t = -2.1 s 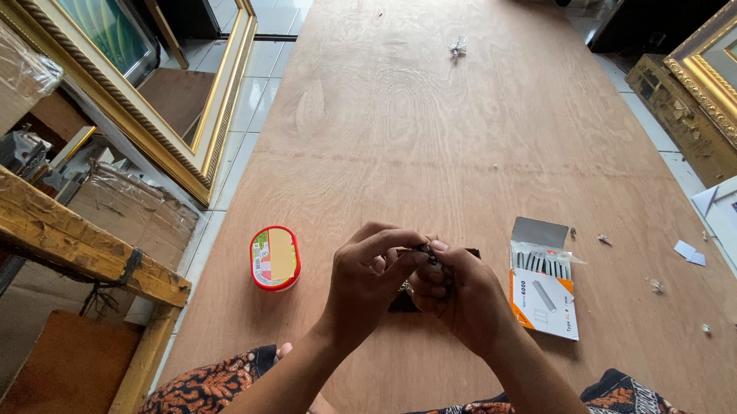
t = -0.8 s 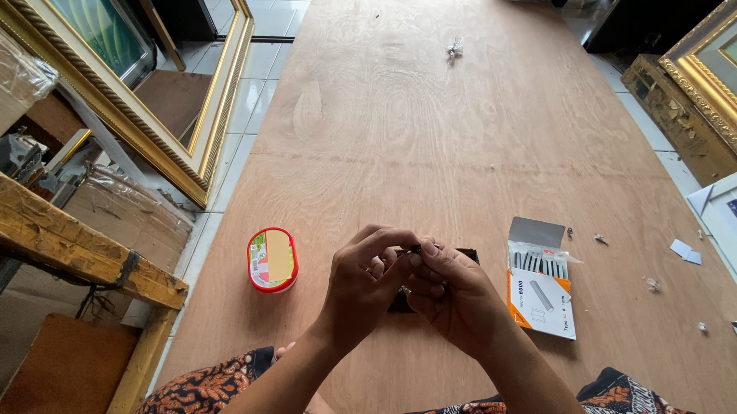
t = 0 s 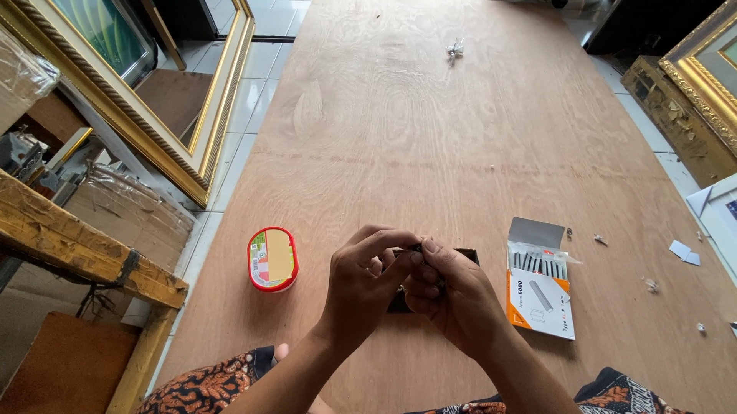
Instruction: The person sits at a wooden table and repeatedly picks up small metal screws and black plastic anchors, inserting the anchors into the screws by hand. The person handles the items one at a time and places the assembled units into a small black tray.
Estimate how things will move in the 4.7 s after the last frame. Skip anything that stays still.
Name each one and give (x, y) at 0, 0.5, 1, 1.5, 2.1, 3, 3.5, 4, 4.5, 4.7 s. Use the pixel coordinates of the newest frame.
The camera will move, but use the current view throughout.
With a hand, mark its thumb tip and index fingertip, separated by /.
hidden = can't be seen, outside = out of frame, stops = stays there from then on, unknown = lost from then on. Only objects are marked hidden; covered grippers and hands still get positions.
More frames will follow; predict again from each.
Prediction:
small dark strip of metal fasteners: (416, 247) (410, 243) (409, 242) (411, 242) (408, 248) (406, 237) (405, 235) (396, 228) (409, 245) (411, 246)
handful of loose dark metal fasteners: hidden hidden (462, 265) (466, 284) (477, 269) (488, 253) hidden hidden hidden hidden
left hand: (417, 255)/(421, 247) (412, 250)/(414, 241) (415, 251)/(413, 241) (416, 252)/(414, 243) (413, 249)/(413, 246) (412, 242)/(408, 231) (413, 240)/(406, 230) (400, 232)/(399, 222) (410, 249)/(410, 235) (412, 250)/(412, 237)
right hand: (427, 240)/(420, 263) (448, 232)/(456, 255) (480, 219)/(454, 212) (468, 223)/(457, 221) (416, 248)/(410, 248) (500, 224)/(495, 239) (479, 243)/(478, 223) (473, 235)/(474, 208) (418, 240)/(415, 245) (418, 244)/(411, 250)

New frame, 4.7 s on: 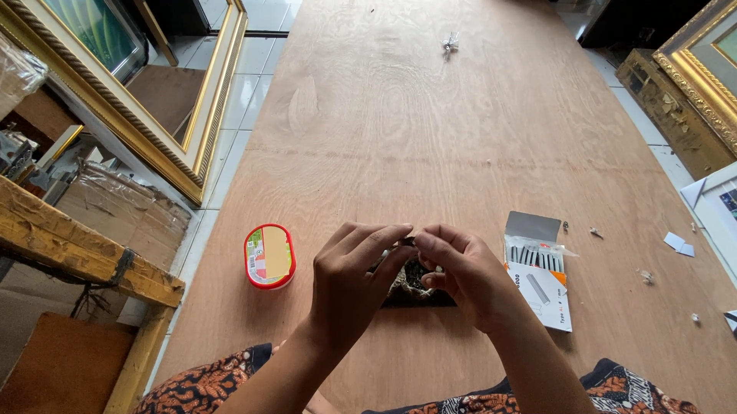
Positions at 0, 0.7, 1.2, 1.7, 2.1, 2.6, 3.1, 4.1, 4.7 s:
left hand: (410, 244)/(411, 231) (408, 250)/(412, 242) (410, 250)/(411, 243) (410, 251)/(415, 245) (414, 250)/(417, 241) (412, 248)/(412, 245) (411, 253)/(417, 247) (412, 251)/(414, 243) (407, 247)/(409, 242)
right hand: (416, 239)/(409, 245) (421, 240)/(425, 254) (425, 247)/(416, 247) (420, 236)/(419, 250) (422, 237)/(419, 251) (418, 238)/(414, 255) (427, 247)/(425, 256) (416, 242)/(416, 257) (417, 241)/(417, 252)

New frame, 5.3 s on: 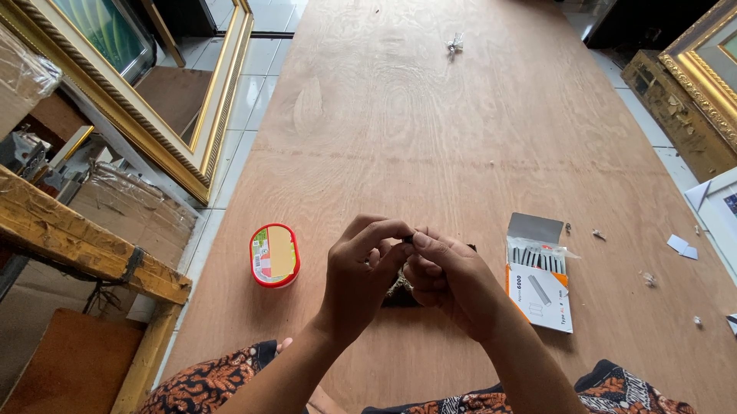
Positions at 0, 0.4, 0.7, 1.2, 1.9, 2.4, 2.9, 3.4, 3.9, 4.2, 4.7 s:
right hand: (417, 238)/(404, 242) (420, 239)/(408, 241) (423, 243)/(417, 253) stops

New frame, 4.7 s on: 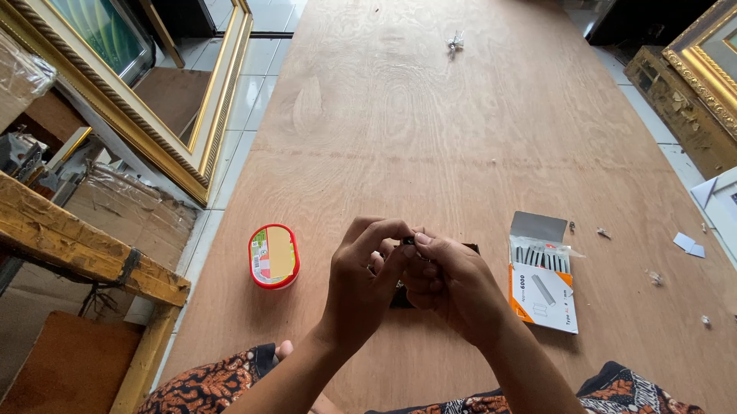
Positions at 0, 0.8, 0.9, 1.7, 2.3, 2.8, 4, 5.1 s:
right hand: (416, 238)/(417, 253) (415, 237)/(414, 250) (416, 235)/(415, 253) (419, 239)/(432, 264) (414, 237)/(419, 257) (416, 234)/(432, 262) (416, 235)/(417, 251) (427, 240)/(397, 260)

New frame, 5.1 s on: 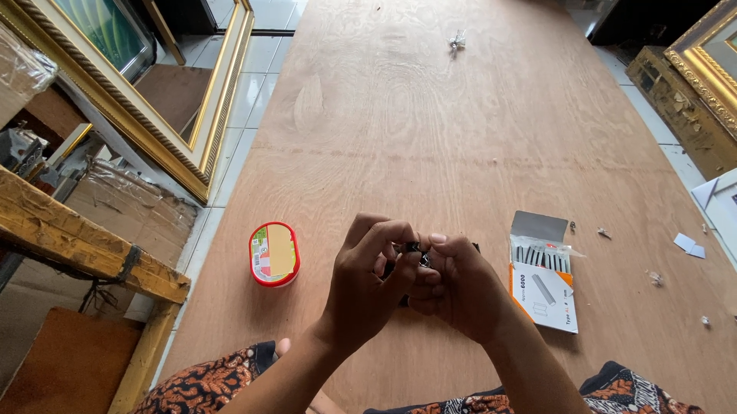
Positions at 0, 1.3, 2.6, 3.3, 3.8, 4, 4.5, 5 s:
right hand: (431, 240)/(400, 259) (418, 235)/(418, 253) (424, 237)/(410, 241) (422, 238)/(409, 240) stops

